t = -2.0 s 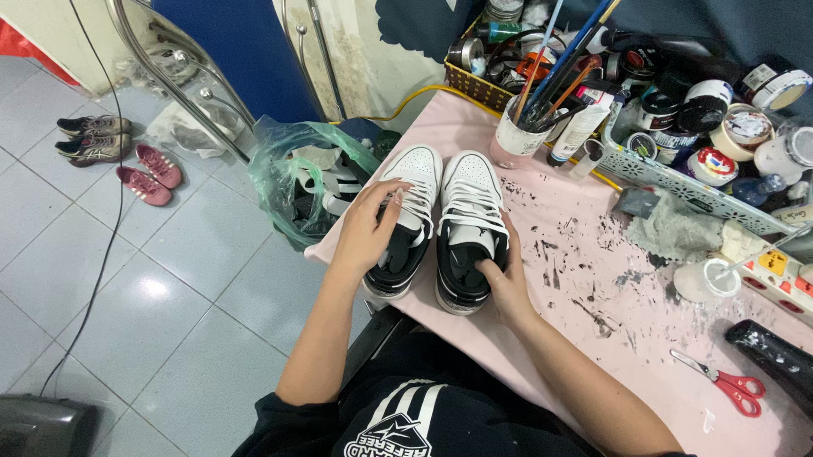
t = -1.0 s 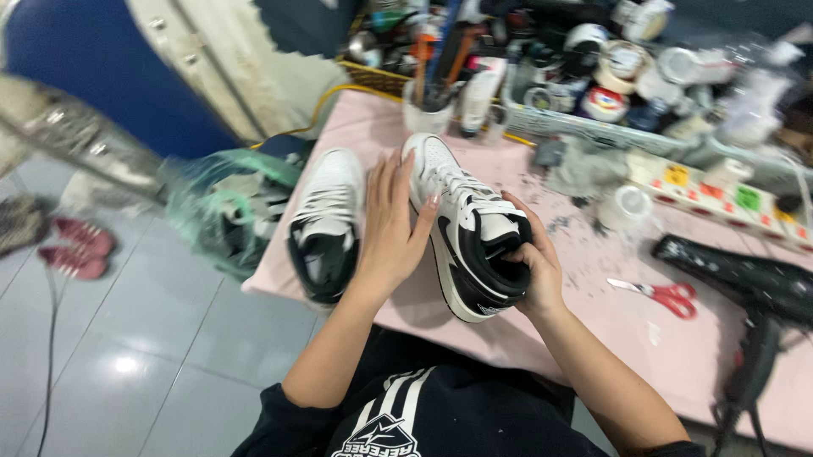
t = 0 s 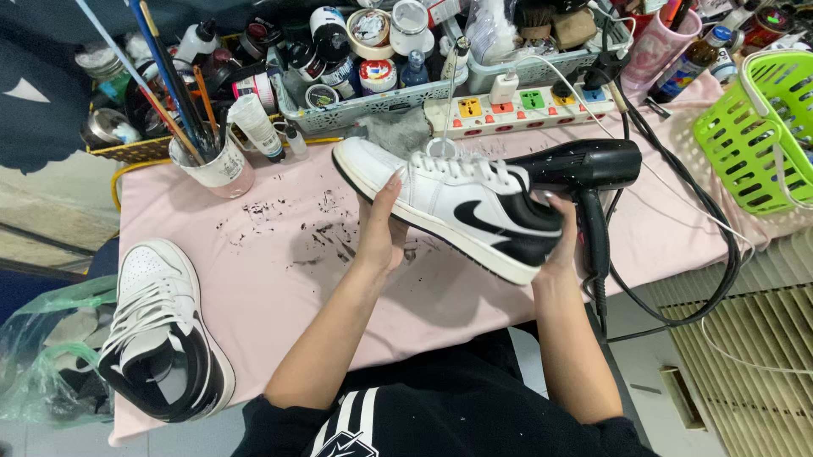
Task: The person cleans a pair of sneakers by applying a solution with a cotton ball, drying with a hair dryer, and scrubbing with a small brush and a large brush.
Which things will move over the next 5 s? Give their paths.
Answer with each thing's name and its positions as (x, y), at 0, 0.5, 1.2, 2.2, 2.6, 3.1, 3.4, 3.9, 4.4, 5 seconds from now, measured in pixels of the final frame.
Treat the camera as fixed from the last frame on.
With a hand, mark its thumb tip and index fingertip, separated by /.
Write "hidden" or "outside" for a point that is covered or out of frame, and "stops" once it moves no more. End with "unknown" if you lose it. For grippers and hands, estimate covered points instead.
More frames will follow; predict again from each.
white and black sneaker: (447, 209) (395, 203) (357, 211) (366, 217) (349, 233) (339, 234) (341, 224) (348, 232) (350, 238) (357, 238)
left hand: (394, 184)/(383, 161) (338, 197)/(317, 180) (304, 209)/(348, 191) (290, 222)/(314, 208) (339, 245)/(320, 219) (331, 252)/(308, 227) (355, 254)/(310, 219) (377, 249)/(345, 218) (373, 256)/(342, 220) (471, 101)/(460, 81)
right hand: (554, 192)/(523, 186) (469, 233)/(470, 197) (392, 273)/(408, 218) (398, 252)/(407, 208) (373, 262)/(380, 215) (369, 273)/(373, 222) (381, 239)/(373, 214) (392, 243)/(383, 227) (372, 164)/(361, 141) (531, 15)/(530, 7)

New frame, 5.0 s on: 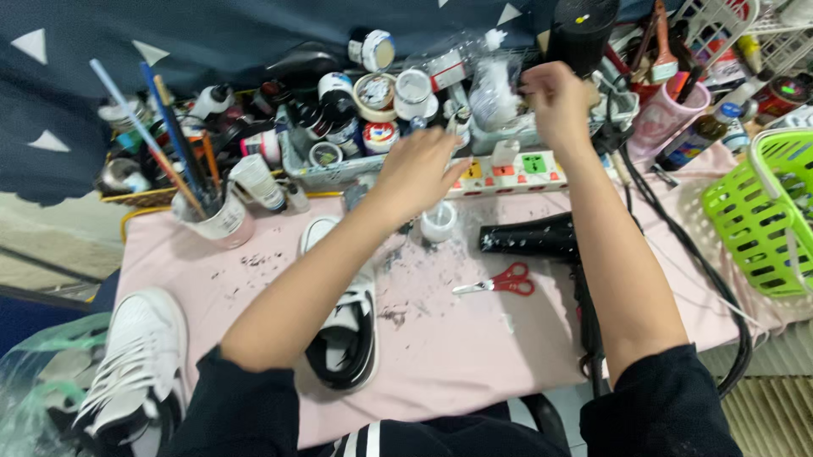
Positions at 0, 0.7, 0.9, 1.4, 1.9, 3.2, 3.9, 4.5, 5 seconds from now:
clear plastic bag of cotton wool: (495, 93) (499, 98) (499, 95) (548, 6) (424, 226) (413, 236) (506, 64) (501, 75) (501, 75)
small white cotton ball: hidden hidden hidden hidden hidden hidden (342, 227) (285, 232) (291, 225)
left hand: (465, 166)/(456, 145) (484, 75)/(486, 78) (486, 67)/(489, 67) (547, 69)/outside (436, 231)/(415, 209) (381, 210)/(399, 191) (336, 213)/(342, 189) (290, 219)/(301, 209) (269, 213)/(289, 215)
right hand: (532, 80)/(530, 72) (499, 87)/(504, 82) (503, 78)/(510, 82) (560, 10)/(564, 17) (469, 201)/(491, 211) (453, 270)/(448, 223) (511, 93)/(531, 68) (406, 157)/(404, 142) (299, 200)/(307, 184)

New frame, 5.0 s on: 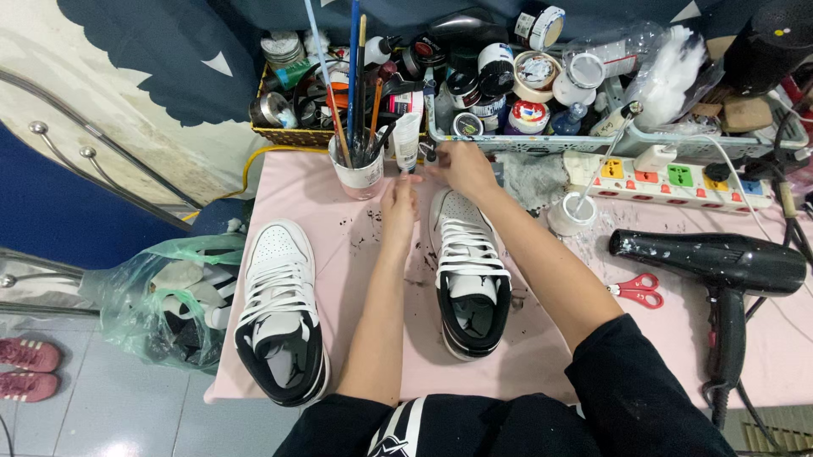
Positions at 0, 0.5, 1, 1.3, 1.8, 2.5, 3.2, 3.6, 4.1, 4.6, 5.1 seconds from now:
small white cotton ball: (442, 194) (467, 187) (566, 261) (571, 262) (580, 263) (590, 273) (584, 271) (585, 272) (485, 226) (425, 212) (425, 211)
small clear bottle with black nozzle: (432, 159) (541, 207) (594, 277) (618, 297) (614, 313) (686, 296) (686, 299) (683, 288) (607, 242) (490, 131) (452, 130)
left hand: (405, 177)/(419, 183) (474, 202)/(461, 157) (596, 271)/(574, 251) (617, 266)/(596, 264) (605, 259)/(594, 258) (580, 268)/(607, 261) (574, 267)/(600, 258) (575, 267)/(604, 261) (476, 226)/(502, 206) (415, 214)/(434, 195) (415, 212)/(434, 195)
right hand: (431, 171)/(440, 157) (520, 213)/(542, 200) (574, 285)/(588, 256) (578, 294)/(593, 276) (621, 321)/(595, 299) (667, 287)/(670, 286) (665, 291)/(670, 285) (671, 283)/(666, 277) (600, 257)/(605, 224) (478, 134)/(495, 117) (448, 136)/(460, 117)

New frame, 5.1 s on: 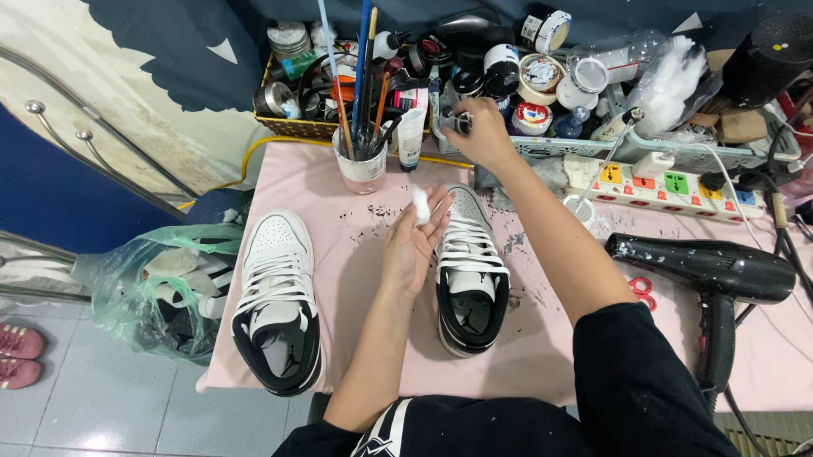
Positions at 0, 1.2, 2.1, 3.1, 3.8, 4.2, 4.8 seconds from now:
white and black sneaker: (469, 270) (468, 268) (475, 244) stops
small white cotton ball: (420, 206) (568, 280) (523, 259) (488, 280) (484, 281) (458, 320) (506, 273)
left hand: (411, 206)/(430, 190) (512, 312)/(474, 307) (454, 253)/(456, 235) (453, 256)/(452, 245) (453, 254)/(452, 245) (450, 253)/(450, 245) (465, 252)/(446, 244)
right hand: (445, 133)/(458, 114) (587, 271)/(585, 267) (531, 273)/(534, 260) (496, 299)/(487, 286) (486, 295)/(486, 285) (469, 323)/(466, 316) (497, 275)/(499, 267)

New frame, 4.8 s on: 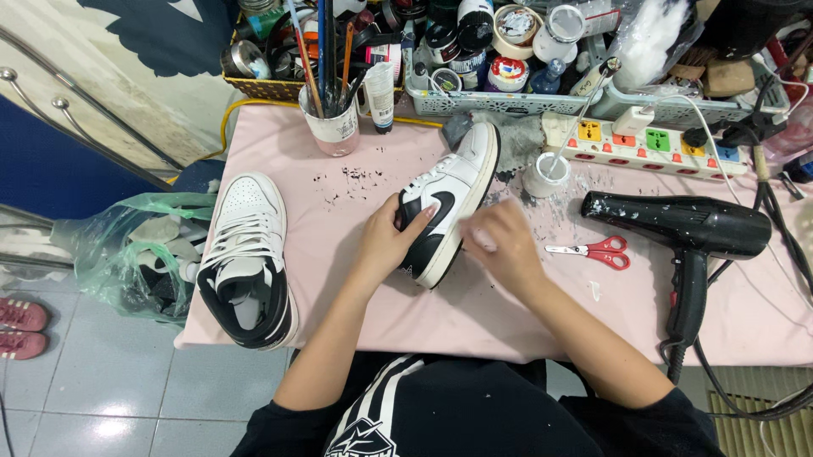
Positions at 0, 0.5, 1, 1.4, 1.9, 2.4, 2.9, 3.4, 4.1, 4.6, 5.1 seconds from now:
white and black sneaker: (445, 203) (446, 205) (453, 210) (459, 220) (462, 219) (466, 230) (466, 238) (473, 241) (470, 211) (465, 215) (452, 205)
small white cotton ball: (473, 232) (469, 241) (465, 250) (462, 257) (505, 223) (558, 181) (571, 185) (596, 146) (593, 87) (571, 83) (531, 181)
left hand: (431, 211)/(415, 206) (434, 208)/(420, 199) (435, 213)/(429, 204) (426, 236)/(423, 228) (413, 245)/(406, 242) (409, 255)/(400, 252) (402, 260)/(398, 252) (397, 241)/(408, 218) (431, 217)/(479, 205) (427, 217)/(473, 204) (419, 215)/(461, 201)
right hand: (464, 235)/(465, 226) (450, 271)/(444, 259) (464, 268)/(460, 260) (479, 265)/(472, 254) (525, 232)/(526, 231) (564, 194)/(573, 191) (582, 195)/(584, 186) (614, 150)/(606, 145) (614, 98)/(608, 85) (589, 87)/(580, 81) (526, 183)/(547, 187)

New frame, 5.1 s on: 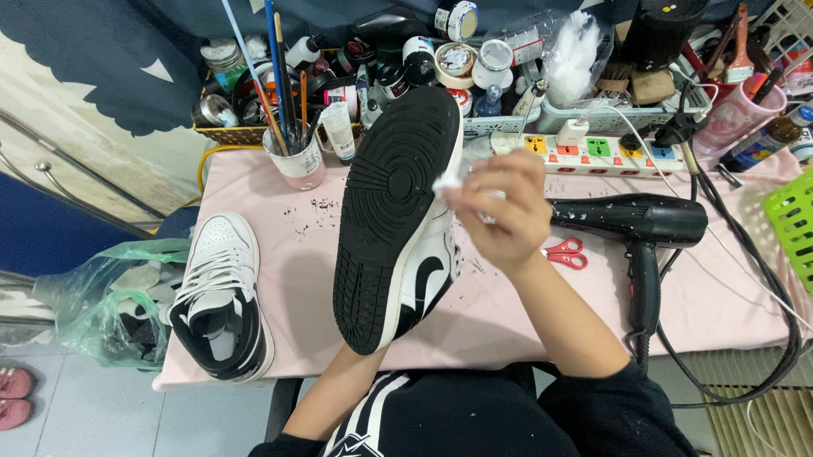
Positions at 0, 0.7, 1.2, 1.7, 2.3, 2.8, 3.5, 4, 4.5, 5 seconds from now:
white and black sneaker: (400, 218) (402, 196) (414, 200) (413, 198) (422, 193) (421, 195) (416, 194) (422, 204) (401, 202) (368, 197)
small white cotton ball: (446, 185) (443, 121) (461, 114) (438, 164) (428, 170) (426, 194) (419, 237) (477, 216) (493, 218) (482, 225)
left hand: (370, 230)/(408, 214) (385, 229)/(421, 215) (388, 238)/(420, 227) (390, 232)/(416, 222) (392, 236)/(421, 222) (394, 234)/(421, 224) (393, 221)/(416, 202) (387, 218)/(410, 195) (377, 222)/(386, 206) (373, 234)/(368, 220)
right hand: (444, 188)/(457, 188) (445, 140)/(445, 134) (465, 130)/(464, 121) (443, 182)/(440, 175) (441, 192)/(431, 184) (440, 204)/(436, 192) (432, 245)/(434, 247) (474, 223)/(476, 224) (486, 225)/(493, 222) (482, 228)/(488, 225)

